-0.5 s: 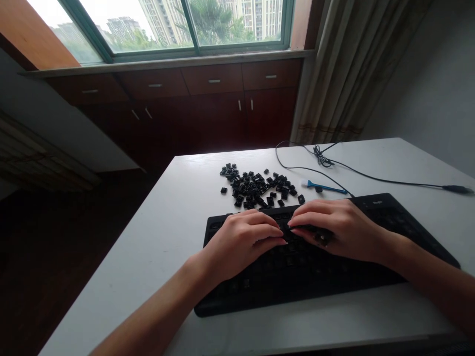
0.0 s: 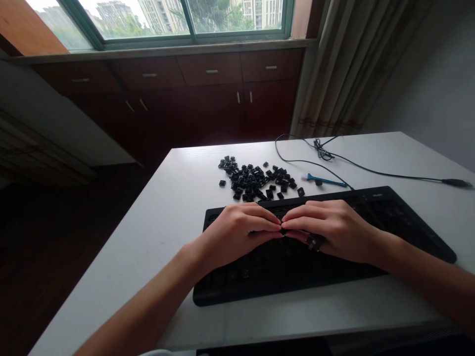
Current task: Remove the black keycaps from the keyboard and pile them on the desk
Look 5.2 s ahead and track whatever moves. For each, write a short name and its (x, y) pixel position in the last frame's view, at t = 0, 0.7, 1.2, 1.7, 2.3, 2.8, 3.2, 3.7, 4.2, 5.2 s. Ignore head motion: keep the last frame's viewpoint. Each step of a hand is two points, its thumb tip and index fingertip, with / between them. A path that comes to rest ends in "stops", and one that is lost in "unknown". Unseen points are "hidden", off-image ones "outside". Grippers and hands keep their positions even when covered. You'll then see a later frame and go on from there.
black handheld tool with metal tip: (315, 241) (318, 244) (314, 248) (319, 235) (324, 235) (324, 216) (325, 194) (322, 241) (319, 207) (251, 164)
left hand: (281, 235)/(285, 234) (270, 232)/(277, 229) (276, 237)/(286, 231) (274, 231)/(282, 228) (273, 230)/(279, 227) (245, 191)/(249, 191) (246, 192)/(248, 191) (233, 185)/(234, 182) (227, 184)/(225, 182) (223, 187)/(226, 185)
right hand: (297, 235)/(284, 230) (306, 233)/(292, 234) (308, 234)/(295, 237) (300, 233)/(287, 228) (300, 238)/(296, 231) (290, 180)/(335, 226) (281, 198)/(306, 219) (301, 236)/(287, 232) (301, 206)/(292, 199) (239, 172)/(241, 170)

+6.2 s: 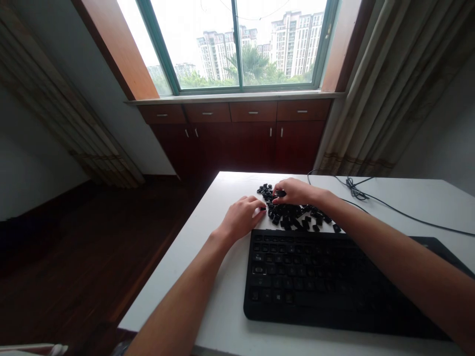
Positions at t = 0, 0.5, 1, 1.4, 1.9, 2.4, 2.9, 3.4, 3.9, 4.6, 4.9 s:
black handheld tool with metal tip: (281, 194) (280, 193) (279, 194) (280, 197) (279, 196) (322, 217) (334, 242) (338, 246) (347, 232) (352, 229) (356, 229)
black keycap: hidden hidden hidden hidden hidden (296, 203) (311, 223) (315, 233) (321, 213) (336, 209) (336, 206)
left hand: (265, 210)/(266, 209) (265, 210)/(267, 209) (265, 210)/(266, 208) (266, 209)/(267, 206) (266, 209)/(267, 208) (288, 212)/(292, 197) (310, 233)/(314, 217) (310, 229)/(312, 221) (270, 207)/(267, 203) (262, 208)/(259, 210) (264, 206)/(260, 209)
right hand: (274, 203)/(274, 196) (275, 200)/(274, 194) (274, 201)/(274, 196) (276, 202)/(275, 199) (273, 201)/(272, 194) (302, 202)/(293, 211) (316, 223)/(310, 223) (318, 227)/(310, 224) (328, 216)/(318, 205) (338, 199)/(331, 204) (339, 200)/(332, 202)

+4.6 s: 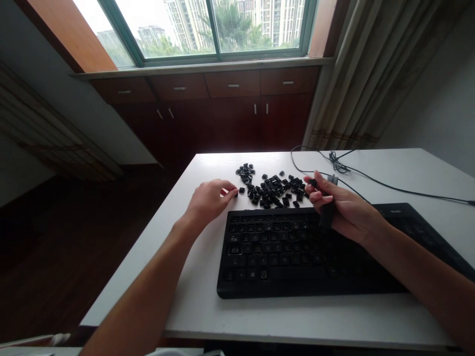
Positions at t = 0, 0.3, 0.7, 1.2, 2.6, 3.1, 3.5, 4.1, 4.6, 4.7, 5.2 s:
black handheld tool with metal tip: (328, 203) (332, 202) (340, 183) (352, 275) (345, 219) (346, 229) (343, 244) (345, 240) (346, 243) (345, 243) (380, 209)
black keycap: (313, 183) (313, 180) hidden hidden (313, 212) (313, 222) (312, 233) (311, 232) (310, 233) (309, 233) hidden
left hand: (239, 190)/(237, 192) (241, 187)/(237, 190) (250, 189)/(247, 187) (268, 276)/(271, 247) (310, 220)/(314, 207) (312, 231)/(314, 219) (310, 237)/(313, 234) (307, 240)/(311, 237) (310, 243)/(308, 236) (309, 243)/(308, 237) (312, 244)/(312, 231)
right hand: (316, 172)/(308, 178) (316, 173)/(309, 177) (313, 182)/(307, 176) (335, 263)/(325, 254) (322, 221)/(313, 209) (324, 230)/(312, 219) (325, 241)/(308, 230) (324, 238)/(314, 229) (326, 241)/(313, 237) (326, 242)/(312, 238) (351, 203)/(360, 220)

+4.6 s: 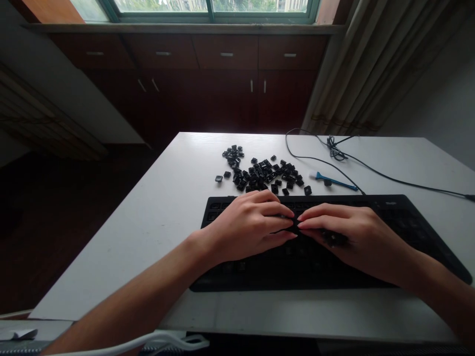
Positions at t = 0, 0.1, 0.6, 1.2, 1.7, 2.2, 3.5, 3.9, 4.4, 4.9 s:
black handheld tool with metal tip: (334, 238) (334, 238) (379, 204) (414, 179) (322, 219) (348, 206) (343, 209) (342, 209) (340, 208) (344, 217)
black keycap: (296, 225) (295, 226) hidden hidden hidden (300, 216) (302, 224) (302, 226) (301, 222) (303, 215)
left hand: (295, 237)/(294, 229) (294, 237)/(294, 231) (296, 238)/(299, 224) (279, 219)/(288, 212) (273, 210)/(280, 206) (296, 229)/(310, 204) (301, 236)/(310, 216) (300, 237)/(312, 218) (300, 235)/(309, 216) (300, 229)/(309, 207)
right hand: (313, 235)/(299, 230) (312, 236)/(298, 231) (346, 195)/(354, 215) (355, 159)/(384, 209) (304, 237)/(301, 221) (310, 226)/(303, 213) (312, 220)/(308, 232) (313, 220)/(310, 234) (308, 217)/(308, 227) (311, 212)/(303, 214)

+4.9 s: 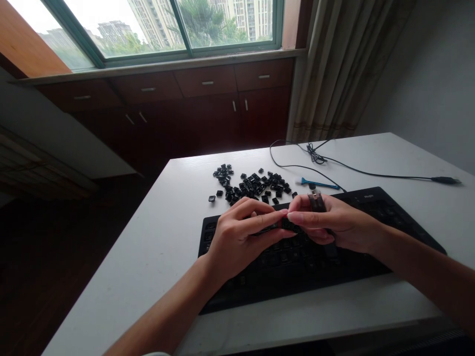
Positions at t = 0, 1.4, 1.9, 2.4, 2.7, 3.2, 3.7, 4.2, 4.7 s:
black handheld tool with metal tip: (321, 218) (320, 230) (320, 229) (317, 236) (321, 236) (321, 237) (334, 197) (338, 191) (344, 183)
black keycap: (288, 222) (282, 221) (284, 226) (286, 232) (286, 232) (286, 232) hidden hidden hidden
left hand: (288, 235)/(290, 213) (281, 229)/(286, 217) (282, 231)/(287, 217) (278, 237)/(286, 232) (278, 237)/(285, 234) (279, 237)/(284, 234) (281, 240)/(292, 227) (266, 215)/(276, 206) (257, 207)/(264, 202)
right hand: (292, 218)/(289, 220) (301, 229)/(282, 219) (302, 234)/(291, 229) (301, 238)/(299, 238) (305, 237)/(301, 237) (303, 239)/(300, 238) (299, 196)/(323, 214) (310, 180)/(346, 218) (284, 184)/(320, 220)

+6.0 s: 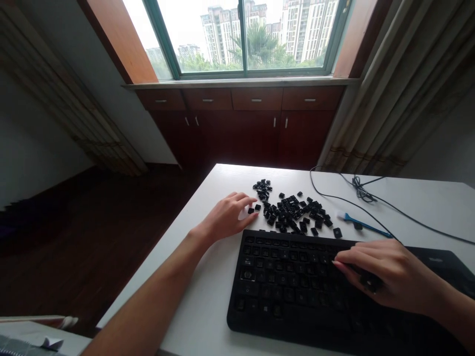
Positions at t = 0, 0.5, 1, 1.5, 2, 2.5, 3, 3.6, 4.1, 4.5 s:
black handheld tool with metal tip: (369, 281) (378, 269) (393, 255) (402, 232) (386, 241) (379, 249) (375, 252) (382, 256) (359, 242) (318, 240)
black keycap: (251, 211) (251, 210) (257, 211) (264, 219) (286, 235) (288, 243) (300, 254) hidden hidden hidden
left hand: (259, 215)/(261, 203) (252, 217)/(260, 202) (261, 219)/(263, 209) (267, 229)/(269, 218) (291, 249)/(289, 237) (288, 254)/(298, 250) (296, 262)/(306, 264) (295, 262)/(303, 254) (273, 215)/(275, 206) (269, 216)/(274, 210)
right hand: (347, 269)/(339, 267) (355, 256)/(351, 254) (364, 239)/(365, 235) (371, 219)/(374, 214) (358, 229)/(358, 225) (353, 239)/(354, 234) (350, 243)/(349, 238) (351, 245)/(362, 251) (326, 219)/(358, 262) (283, 225)/(307, 263)

